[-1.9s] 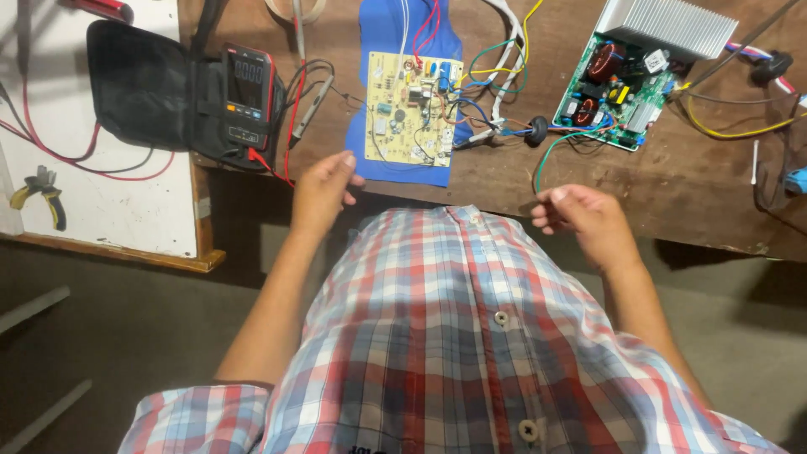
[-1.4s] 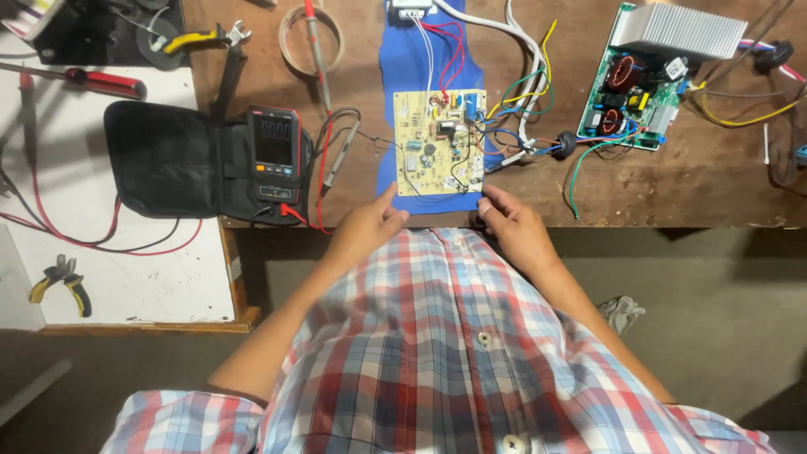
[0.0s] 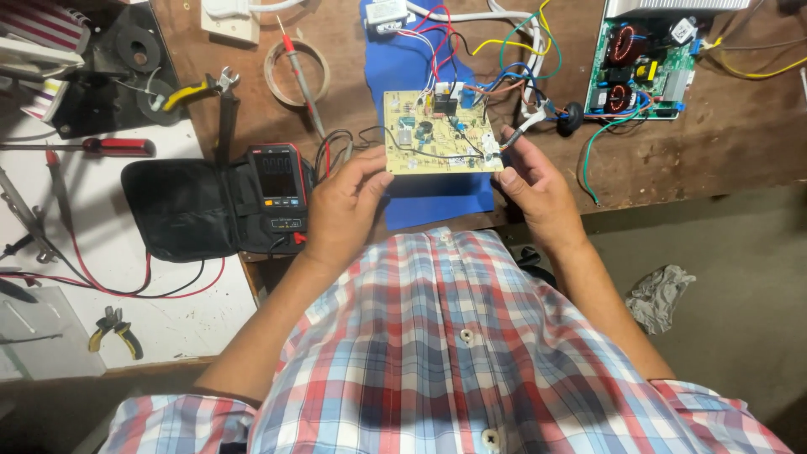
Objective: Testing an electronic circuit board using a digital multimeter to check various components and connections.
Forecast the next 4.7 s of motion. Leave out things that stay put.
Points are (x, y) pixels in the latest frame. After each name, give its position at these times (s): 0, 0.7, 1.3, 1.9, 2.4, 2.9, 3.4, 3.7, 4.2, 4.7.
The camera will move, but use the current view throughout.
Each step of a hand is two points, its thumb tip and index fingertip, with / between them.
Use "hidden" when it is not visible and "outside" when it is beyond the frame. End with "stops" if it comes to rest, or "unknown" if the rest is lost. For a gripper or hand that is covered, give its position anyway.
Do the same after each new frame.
cream and green circuit board: (441, 131) (464, 132) (448, 108) (438, 91) (442, 88) stops
left hand: (390, 172)/(389, 158) (399, 154)/(399, 152) (386, 68)/(380, 97) (370, 42)/(375, 66) (372, 45)/(384, 62) (375, 41)/(383, 63) stops
right hand: (501, 168)/(509, 130) (538, 143)/(513, 115) (509, 148)/(497, 114) (488, 130)/(492, 90) (489, 128)/(492, 87) (490, 124)/(496, 84) stops

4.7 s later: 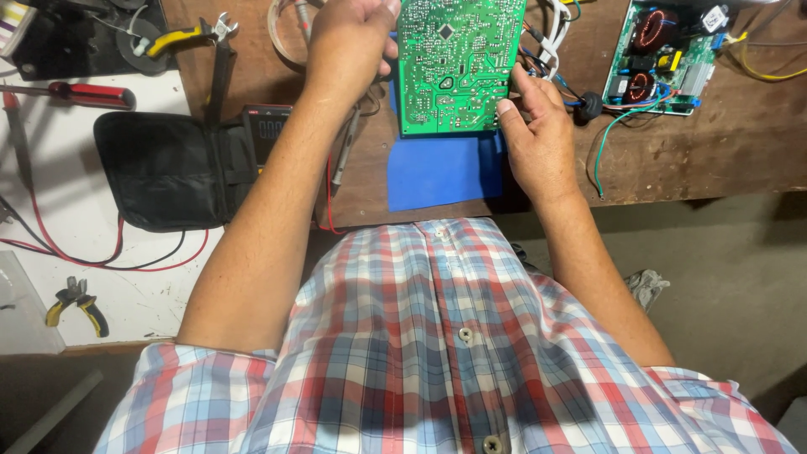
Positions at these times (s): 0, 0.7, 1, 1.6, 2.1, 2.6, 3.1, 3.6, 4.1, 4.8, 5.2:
cream and green circuit board: (456, 64) (455, 64) (454, 65) (455, 65) (454, 66) (454, 67) (455, 67) (456, 68) (461, 59) (470, 132) (463, 157)
left hand: (392, 1)/(401, 27) (390, 2)/(399, 29) (390, 3)/(397, 31) (390, 5)/(397, 33) (390, 5)/(397, 32) (390, 4)/(397, 30) (389, 5)/(396, 34) (390, 4)/(399, 29) (392, 10)/(395, 41) (414, 153)/(418, 143) (413, 205)/(418, 188)
right hand: (504, 104)/(511, 61) (504, 104)/(509, 61) (504, 104)/(509, 61) (504, 104)/(512, 64) (505, 104)/(512, 64) (505, 105)/(513, 63) (504, 105)/(512, 63) (504, 104)/(512, 63) (507, 106)/(509, 64) (526, 156)/(518, 120) (518, 199)/(514, 159)

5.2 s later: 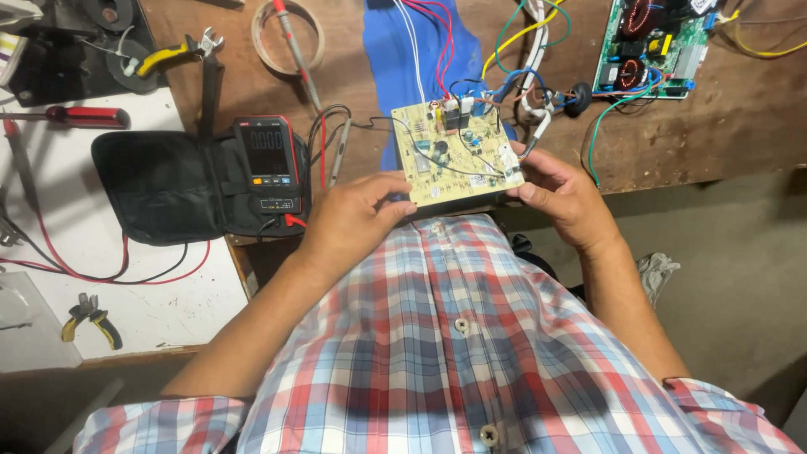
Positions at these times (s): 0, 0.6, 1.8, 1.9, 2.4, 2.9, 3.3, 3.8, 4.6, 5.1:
cream and green circuit board: (456, 151) (444, 137) (438, 131) stops
grey probe with black lead: (340, 151) (340, 151) (340, 151) (340, 151) (340, 151) (340, 151) (352, 160) (291, 301) (264, 344) (416, 292)
grey and red probe with red lead: (296, 53) (296, 53) (296, 53) (296, 53) (296, 53) (296, 53) (296, 53) (305, 51) (492, 182) (547, 184)
left hand: (409, 203)/(412, 186) (401, 208)/(409, 193) (391, 211)/(400, 201) (392, 211)/(402, 201) (398, 205)/(403, 195) (359, 170)/(347, 156) (347, 158)/(341, 157) (339, 262)/(336, 254) (295, 298)/(281, 288) (405, 255)/(402, 238)
right hand: (515, 190)/(509, 149) (496, 193)/(501, 151) (483, 187)/(479, 154) (497, 193)/(494, 161) (556, 218)/(553, 190) (593, 184)/(581, 165) (478, 147)/(458, 122) (338, 44)/(298, 20) (483, 180)/(496, 172) (532, 182)/(531, 166)

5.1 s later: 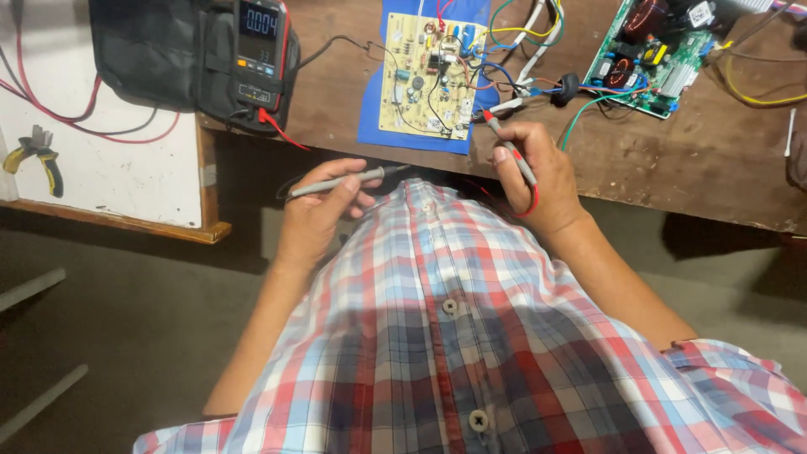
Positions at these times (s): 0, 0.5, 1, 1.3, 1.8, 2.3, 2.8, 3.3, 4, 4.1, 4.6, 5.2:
cream and green circuit board: (431, 77) (431, 77) (431, 77) (433, 82) (435, 78) (430, 75) (434, 44) outside outside outside outside outside
grey probe with black lead: (343, 182) (346, 180) (355, 141) (357, 131) (359, 134) (345, 129) (334, 57) outside outside outside outside outside
grey and red probe with red lead: (508, 144) (486, 140) (510, 161) (495, 163) (505, 158) (518, 162) (543, 130) (524, 48) outside outside outside outside
left hand: (357, 178)/(361, 165) (363, 171)/(368, 158) (378, 151)/(381, 138) (386, 148)/(386, 132) (387, 149)/(389, 134) (369, 143)/(377, 134) (381, 86)/(389, 65) (409, 17)/outside outside outside outside outside
right hand: (500, 150)/(503, 134) (473, 143)/(469, 120) (488, 153)/(481, 155) (475, 157)/(467, 143) (486, 150)/(474, 136) (502, 144)/(484, 129) (543, 97)/(521, 69) (502, 22)/outside outside outside outside outside

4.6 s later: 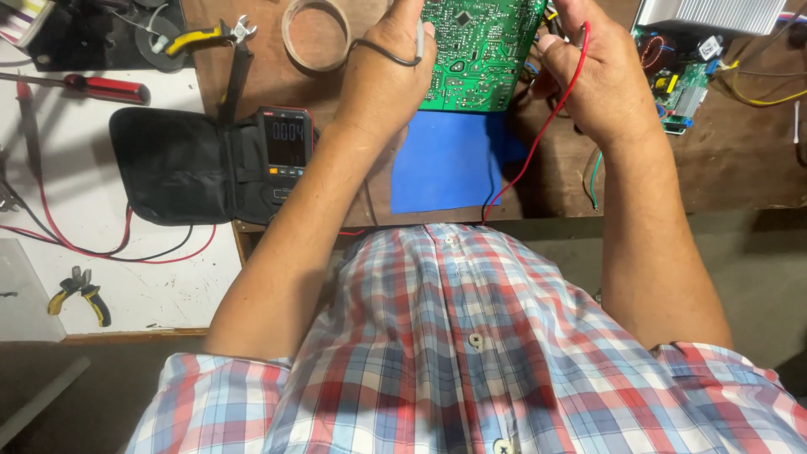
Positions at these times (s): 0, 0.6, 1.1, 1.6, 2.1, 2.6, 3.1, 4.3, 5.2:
cream and green circuit board: (474, 49) (482, 45) (484, 44) (483, 43) (482, 42) (482, 41) (481, 42) (496, 99) (485, 68)
grey probe with black lead: (420, 33) (427, 23) (430, 18) (429, 16) (427, 14) (427, 12) (426, 14) (420, 112) (413, 58)
grey and red probe with red lead: (577, 38) (594, 24) (599, 15) (601, 9) (599, 3) (599, 2) (599, 4) (609, 164) (607, 92)
left hand: (423, 24)/outside (432, 16)/outside (436, 10)/outside (436, 7)/outside (436, 7)/outside (436, 7)/outside (436, 10)/outside (437, 137)/(452, 109) (430, 58)/(438, 13)
right hand: (544, 41)/(528, 8) (554, 35)/(543, 18) (556, 28)/(565, 34) (560, 21)/(576, 23) (557, 18)/(563, 20) (558, 15)/(569, 15) (557, 14)/(578, 12) (574, 148)/(567, 93) (570, 84)/(561, 23)

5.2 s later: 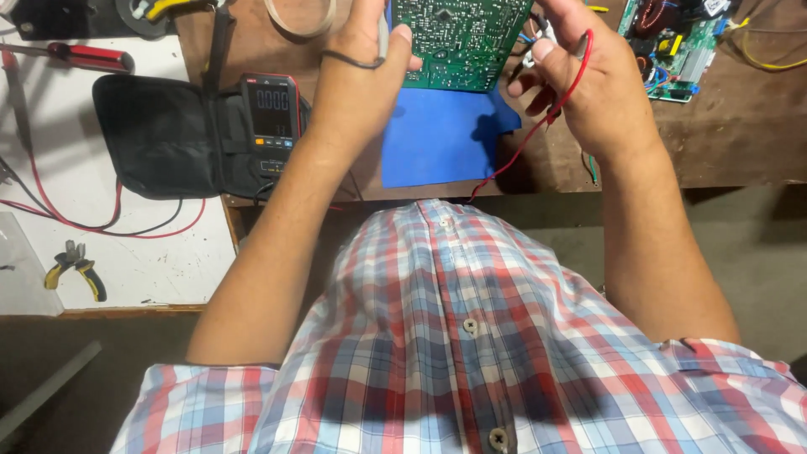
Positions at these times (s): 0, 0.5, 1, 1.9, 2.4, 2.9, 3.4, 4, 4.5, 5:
cream and green circuit board: (456, 39) (450, 32) (454, 32) (465, 45) (460, 43) (464, 43) (476, 90) (444, 147) (438, 148) (434, 133)
grey probe with black lead: (383, 30) (382, 14) (385, 11) (391, 43) (388, 29) (390, 32) (380, 112) (366, 184) (371, 196) (370, 201)
grey and red probe with red lead: (575, 53) (550, 38) (553, 36) (579, 71) (573, 61) (581, 59) (578, 150) (546, 191) (509, 189) (510, 184)
left hand: (399, 29)/outside (398, 5)/(404, 0) outside (409, 41)/(419, 4) (407, 27)/outside (408, 28)/outside (405, 110)/(409, 95) (394, 190)/(394, 176) (395, 204)/(391, 192) (385, 202)/(384, 180)
right hand: (536, 45)/outside (523, 12)/(521, 20) (528, 9)/(526, 9) (541, 55)/outside (535, 46)/outside (539, 45)/outside (549, 129)/(544, 84) (519, 193)/(516, 180) (486, 198)/(490, 189) (496, 182)/(495, 170)

